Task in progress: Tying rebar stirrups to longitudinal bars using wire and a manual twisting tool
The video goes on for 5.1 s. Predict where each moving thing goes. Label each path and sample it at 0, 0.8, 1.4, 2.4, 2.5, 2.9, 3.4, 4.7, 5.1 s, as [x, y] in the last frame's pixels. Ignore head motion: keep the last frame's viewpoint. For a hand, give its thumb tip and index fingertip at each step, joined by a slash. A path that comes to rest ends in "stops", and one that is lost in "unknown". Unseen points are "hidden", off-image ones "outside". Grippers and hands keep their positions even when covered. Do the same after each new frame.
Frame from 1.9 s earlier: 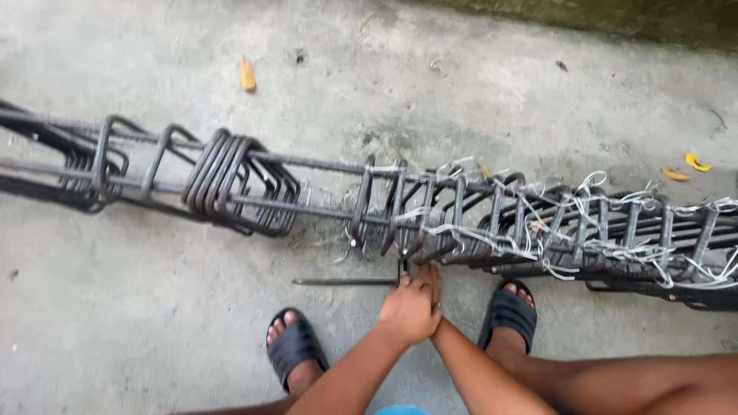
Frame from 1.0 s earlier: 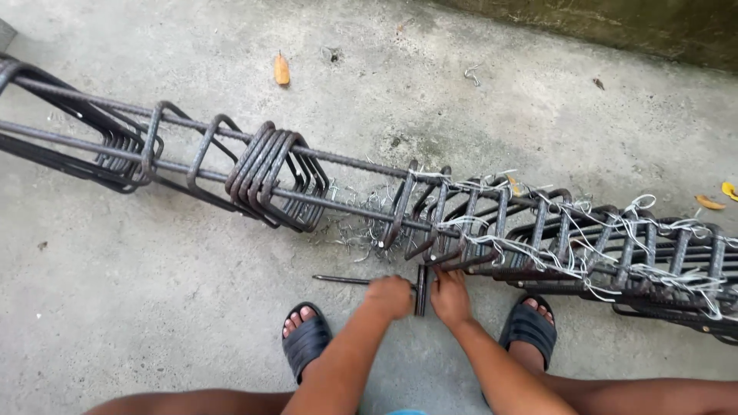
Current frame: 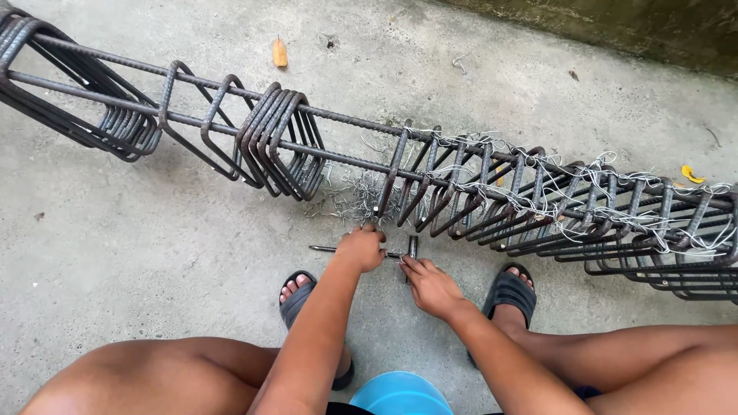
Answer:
bent piece of silver tie wire: hidden [392, 252] [403, 255] [403, 258] [402, 261] [401, 265] hidden [400, 246] [398, 248]
left hand: [384, 252]/[380, 244] [375, 246]/[379, 244] [394, 258]/[390, 254] [397, 249]/[394, 253] [398, 249]/[393, 252] [394, 257]/[388, 258] [388, 260]/[384, 270] [394, 240]/[389, 252] [396, 242]/[392, 254]
right hand: [415, 283]/[403, 266] [417, 250]/[401, 269] [407, 261]/[407, 266] [400, 268]/[403, 273] [400, 269]/[404, 273] [398, 275]/[406, 276] [393, 269]/[401, 267] [403, 244]/[395, 259] [401, 240]/[400, 251]

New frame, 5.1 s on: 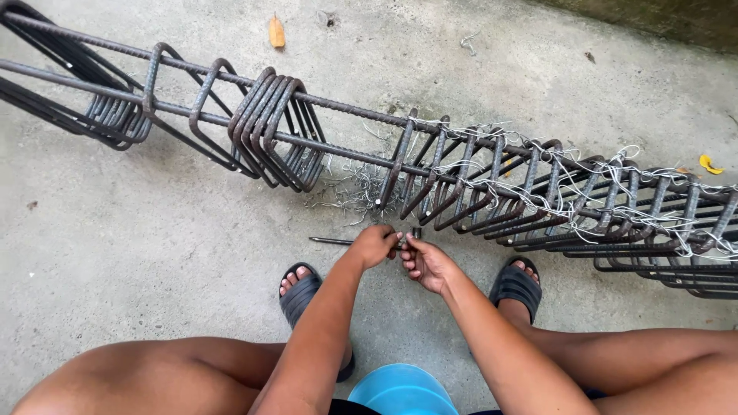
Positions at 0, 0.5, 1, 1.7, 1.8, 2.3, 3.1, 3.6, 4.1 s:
bent piece of silver tie wire: [401, 242] [395, 247] [385, 258] [387, 260] [388, 263] [397, 253] [397, 245] [389, 252] hidden
left hand: [399, 236]/[395, 248] [394, 238]/[394, 252] [383, 250]/[380, 259] [387, 259]/[386, 264] [387, 259]/[386, 264] [392, 244]/[388, 248] [395, 231]/[390, 243] [389, 233]/[382, 245] [380, 250]/[373, 255]
right hand: [404, 235]/[403, 246] [396, 249]/[398, 260] [386, 269]/[395, 273] [393, 267]/[390, 273] [394, 264]/[389, 272] [402, 252]/[392, 261] [397, 251]/[393, 251] [390, 266]/[387, 263] [381, 282]/[383, 285]

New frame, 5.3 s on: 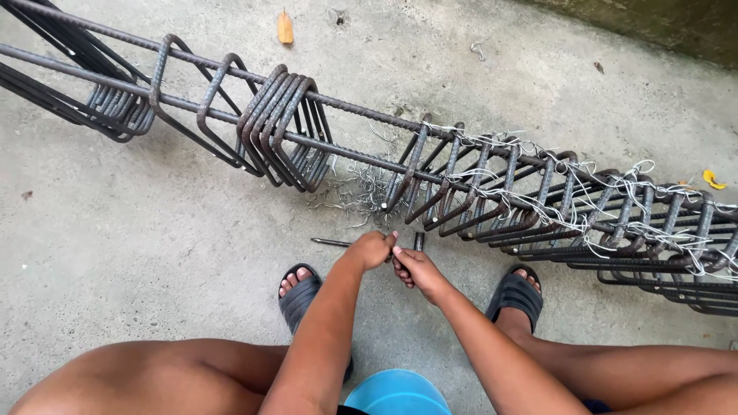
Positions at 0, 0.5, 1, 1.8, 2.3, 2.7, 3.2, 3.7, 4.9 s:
T-shaped metal twisting tool: [377, 248] [377, 248] [377, 248] [387, 274] [422, 291] [417, 271] [397, 266] [392, 257] [392, 258]
bent piece of silver tie wire: [394, 244] [376, 241] [386, 251] [342, 225] [358, 255] [360, 266] [353, 251] stops
left hand: [395, 237]/[387, 261] [375, 230]/[365, 251] [377, 255]/[376, 269] [342, 220]/[341, 229] [357, 241]/[355, 252] [351, 256]/[350, 264] [344, 254]/[345, 260] stops
right hand: [396, 245]/[399, 266] [379, 243]/[385, 263] [400, 246]/[401, 258] [390, 267]/[398, 266] [417, 283]/[408, 264] [407, 261]/[403, 250] [384, 256]/[386, 261] [378, 250]/[379, 255] [380, 251]/[382, 255]

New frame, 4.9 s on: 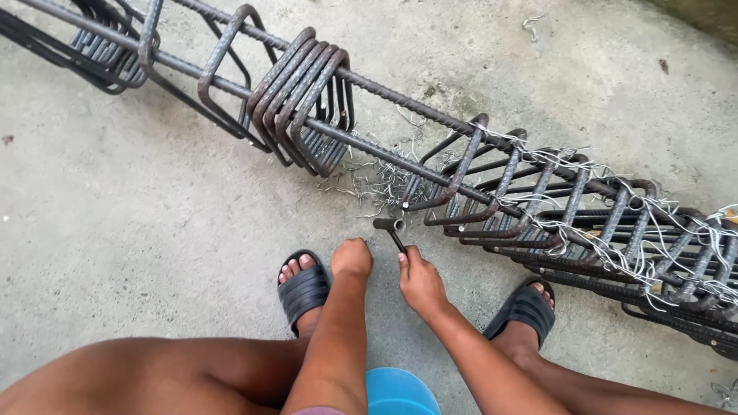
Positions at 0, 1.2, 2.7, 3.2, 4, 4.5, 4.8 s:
T-shaped metal twisting tool: [414, 266] [415, 265] [411, 278] [407, 272] [409, 273] [399, 275] [401, 268]
bent piece of silver tie wire: [368, 243] [367, 241] [377, 263] [380, 262] [369, 260] stops
left hand: [355, 249]/[358, 254] [355, 252]/[356, 257] [377, 265]/[383, 270] [378, 260]/[384, 269] [374, 266]/[375, 278] [380, 267]/[377, 271] [382, 267]/[383, 273]
right hand: [403, 259]/[403, 261] [402, 260]/[405, 264] [401, 274]/[409, 279] [394, 271]/[404, 276] [394, 268]/[402, 277] [384, 272]/[394, 276] [387, 266]/[396, 268]

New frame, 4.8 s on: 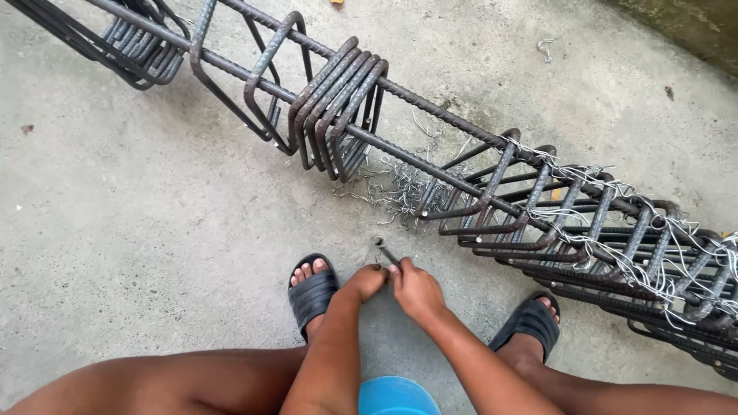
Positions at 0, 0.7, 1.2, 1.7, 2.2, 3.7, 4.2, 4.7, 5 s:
T-shaped metal twisting tool: [407, 274] [417, 279] [433, 296] stops
bent piece of silver tie wire: [378, 262] [368, 260] [465, 238] [661, 222] [693, 228] outside outside outside [733, 260]
left hand: [387, 273]/[388, 279] [372, 238]/[378, 240] [470, 226]/[470, 206] [698, 228]/[660, 218] [704, 227]/[702, 196] [712, 155]/[690, 157] outside [714, 307]/[717, 305] [673, 263]/[684, 264]
right hand: [395, 270]/[403, 274] [378, 284]/[378, 280] [475, 291]/[454, 300] [685, 316]/[663, 285] [693, 265]/[679, 262] outside outside outside/[729, 303] outside/[714, 287]

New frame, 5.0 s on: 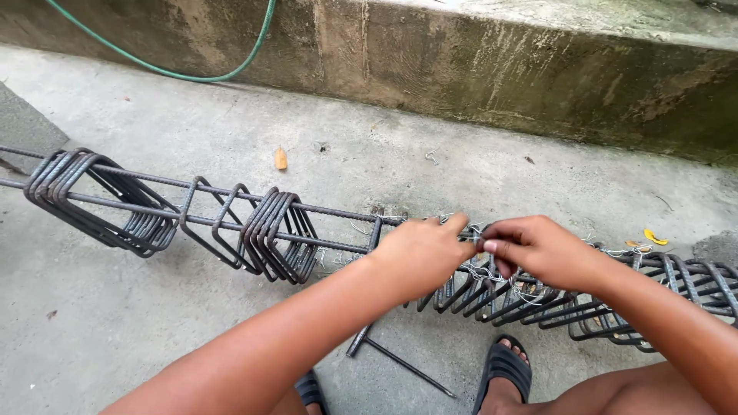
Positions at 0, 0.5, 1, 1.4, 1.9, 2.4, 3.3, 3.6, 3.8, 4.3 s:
bent piece of silver tie wire: [474, 236] [459, 188] [450, 193] [467, 214] [431, 236] [428, 213] [439, 179] [431, 198] [429, 205] [425, 232]
left hand: [443, 247]/[459, 248] [469, 218]/[459, 194] [453, 198]/[454, 188] [457, 229]/[455, 208] [415, 258]/[434, 223] [405, 230]/[412, 204] [419, 211]/[429, 172] [409, 218]/[421, 201] [405, 225]/[421, 215] [431, 241]/[425, 237]
right hand: [493, 246]/[481, 255] [522, 210]/[507, 218] [495, 223]/[481, 228] [506, 253]/[493, 255] [491, 271]/[469, 258] [489, 262]/[473, 241] [481, 236]/[463, 200] [474, 249]/[446, 221] [478, 253]/[449, 226] [459, 285]/[440, 255]

